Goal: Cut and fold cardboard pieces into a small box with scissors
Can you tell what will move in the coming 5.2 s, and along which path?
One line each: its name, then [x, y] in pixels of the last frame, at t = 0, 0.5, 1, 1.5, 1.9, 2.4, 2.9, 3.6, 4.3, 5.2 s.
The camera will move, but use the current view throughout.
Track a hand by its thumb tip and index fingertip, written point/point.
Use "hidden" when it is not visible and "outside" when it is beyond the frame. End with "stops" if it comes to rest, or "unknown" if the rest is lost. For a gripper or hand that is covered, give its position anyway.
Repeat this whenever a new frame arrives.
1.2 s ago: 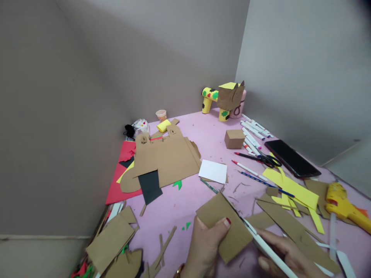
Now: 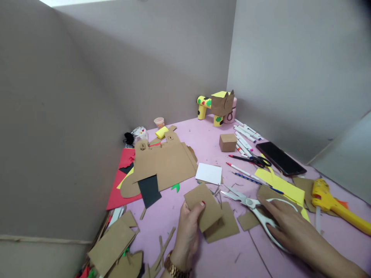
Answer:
brown cardboard rectangle: [204, 206] [207, 197] [200, 194] [199, 193] [199, 192] [199, 193] [199, 192] [199, 191] [199, 192] [196, 195]
larger brown cardboard square: [225, 224] [225, 224] [225, 224] [225, 224] [225, 224] [225, 224] [219, 228] [221, 213] [214, 233] [214, 233]
white-handled scissors: [253, 205] [264, 213] [264, 213] [264, 213] [264, 213] [264, 213] [264, 213] [264, 213] [264, 213] [253, 205]
left hand: [204, 201]/[200, 189] [205, 200]/[200, 189] [190, 194]/[191, 190] [189, 193]/[190, 188] [188, 193]/[189, 189] [188, 193]/[189, 188] [188, 193]/[188, 187] [189, 193]/[186, 185] [190, 193]/[185, 185] [194, 197]/[187, 189]
right hand: [270, 221]/[257, 200] [220, 200]/[219, 207] [213, 194]/[211, 198] [226, 206]/[217, 205] [238, 194]/[233, 194] [232, 208]/[232, 214] [230, 221]/[232, 218] [233, 202]/[236, 208] [225, 211]/[224, 212] [271, 217]/[258, 203]

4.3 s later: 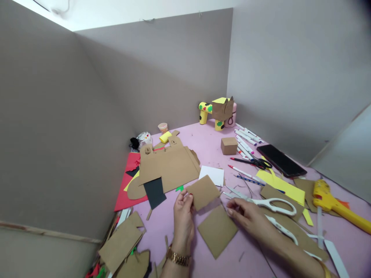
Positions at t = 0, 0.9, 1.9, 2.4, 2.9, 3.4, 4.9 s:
brown cardboard rectangle: [203, 192] [200, 194] [197, 197] [200, 199] stops
white-handled scissors: [257, 204] [255, 205] [242, 225] stops
left hand: [194, 193]/[189, 186] [197, 196]/[191, 189] [194, 198]/[187, 194] [197, 200]/[190, 196] stops
right hand: [227, 210]/[227, 212] [274, 217]/[261, 203] [252, 249]/[236, 225] [250, 250]/[236, 223] [249, 244]/[235, 221] [248, 243]/[235, 220] [250, 246]/[236, 221]

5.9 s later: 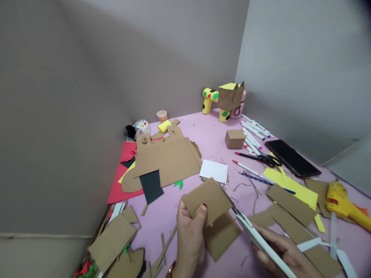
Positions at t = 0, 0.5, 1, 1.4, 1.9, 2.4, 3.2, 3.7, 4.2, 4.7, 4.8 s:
brown cardboard rectangle: [208, 201] [207, 201] [208, 201] [212, 203] [202, 197] [197, 195] [206, 199] [202, 193] [195, 194] [202, 193] [202, 193]
larger brown cardboard square: [221, 237] [221, 237] [221, 237] [221, 237] [221, 237] [220, 238] [225, 199] [208, 188] [194, 192] [205, 190] [205, 190]
white-handled scissors: [249, 229] [249, 228] [250, 231] [249, 231] [250, 212] [265, 216] stops
left hand: [204, 202]/[197, 197] [204, 202]/[198, 197] [204, 201]/[197, 196] [208, 204]/[201, 197] [200, 198]/[193, 192] [183, 192]/[186, 187] [195, 194]/[190, 185] [195, 195]/[191, 186] [195, 196]/[190, 187] [194, 194]/[194, 189] [194, 194]/[194, 188]
right hand: [254, 252]/[235, 222] [253, 251]/[236, 220] [250, 250]/[234, 219] [250, 248]/[234, 218] [255, 228]/[246, 204] [240, 225]/[239, 215] [223, 194]/[214, 193] [217, 197]/[209, 185] [213, 197]/[198, 186] [219, 193]/[213, 180] [221, 194]/[216, 186]

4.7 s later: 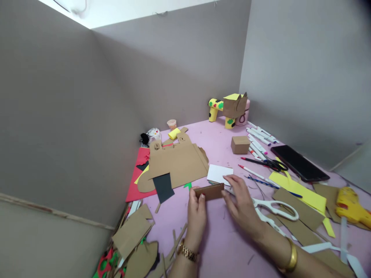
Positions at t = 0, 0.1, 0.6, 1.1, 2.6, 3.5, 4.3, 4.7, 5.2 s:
left hand: [203, 194]/[202, 189] [202, 193]/[202, 189] [203, 193]/[202, 188] [202, 194]/[202, 188] [195, 193]/[200, 193] [195, 190]/[200, 189] [220, 209]/[195, 179] [214, 207]/[199, 184] [210, 204]/[197, 186]
right hand: [225, 192]/[220, 181] [227, 194]/[222, 186] [226, 200]/[221, 189] [227, 201]/[225, 186] [216, 188]/[213, 191] [219, 192]/[219, 195] [219, 196]/[222, 200] [220, 193]/[224, 199] [222, 191]/[223, 196]

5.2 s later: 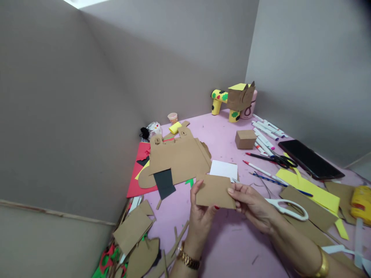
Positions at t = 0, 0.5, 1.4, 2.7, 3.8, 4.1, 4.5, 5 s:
brown cardboard rectangle: [216, 192] [213, 189] [215, 188] [254, 270] hidden hidden hidden hidden
larger brown cardboard square: hidden [230, 183] hidden [272, 247] hidden hidden hidden hidden
left hand: [213, 203]/[200, 183] [202, 190]/[197, 176] [202, 185]/[204, 186] [247, 253]/[243, 239] unknown
right hand: [226, 190]/[227, 195] [226, 187]/[228, 192] [224, 188]/[225, 194] outside unknown

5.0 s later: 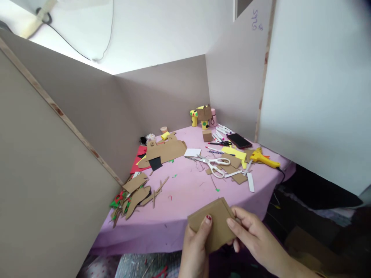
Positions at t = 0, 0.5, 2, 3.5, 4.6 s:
brown cardboard rectangle: [212, 225] [220, 215] [214, 226] [219, 245] [211, 228]
larger brown cardboard square: [226, 206] hidden [226, 209] [214, 208] [226, 214]
left hand: [210, 215]/[212, 212] [220, 240]/[201, 208] [206, 216]/[210, 211] [196, 249]/[200, 215] [206, 222]/[199, 210]
right hand: [226, 217]/[227, 230] [229, 207]/[230, 213] [228, 220]/[228, 229] [227, 230]/[219, 226] [228, 218]/[223, 230]

